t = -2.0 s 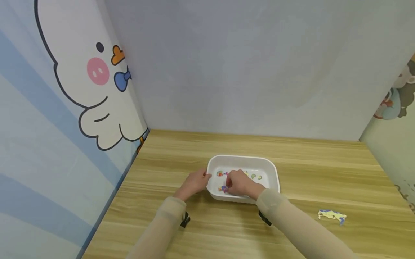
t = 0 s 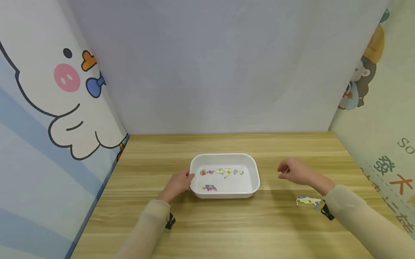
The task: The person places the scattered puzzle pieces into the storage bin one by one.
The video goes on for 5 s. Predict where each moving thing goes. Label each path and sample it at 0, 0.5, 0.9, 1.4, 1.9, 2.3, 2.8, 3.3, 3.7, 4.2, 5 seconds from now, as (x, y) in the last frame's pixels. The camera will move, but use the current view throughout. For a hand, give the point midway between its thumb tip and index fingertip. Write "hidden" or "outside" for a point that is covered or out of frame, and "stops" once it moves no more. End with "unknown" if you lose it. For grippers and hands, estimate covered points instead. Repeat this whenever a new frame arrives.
yellow and blue puzzle piece: (309, 201) (309, 201) (309, 201) (307, 200) (306, 202) (304, 202) (302, 202) (295, 196) (292, 190) (287, 185) (272, 173)
right hand: (271, 171) (283, 181) (293, 189) (297, 197) (298, 198) (295, 198) (293, 193) (287, 189) (283, 183) (278, 178) (265, 167)

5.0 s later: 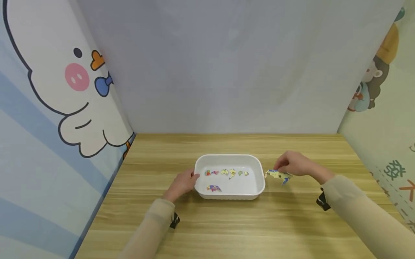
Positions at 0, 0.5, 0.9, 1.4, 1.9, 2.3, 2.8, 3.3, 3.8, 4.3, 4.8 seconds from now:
yellow and blue puzzle piece: (278, 175) (265, 175) (255, 172) (248, 175) (242, 179) (239, 181) (237, 186) stops
right hand: (270, 168) (258, 167) (249, 165) (242, 167) (236, 171) (234, 173) (233, 177) (231, 180) (231, 184) (231, 181) (242, 170)

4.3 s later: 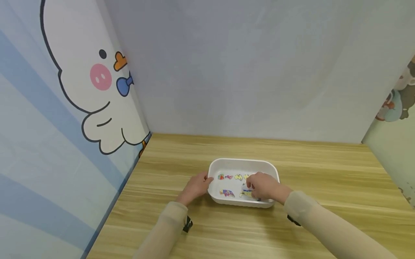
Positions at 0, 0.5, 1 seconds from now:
right hand: (245, 187) (257, 177) (274, 175)

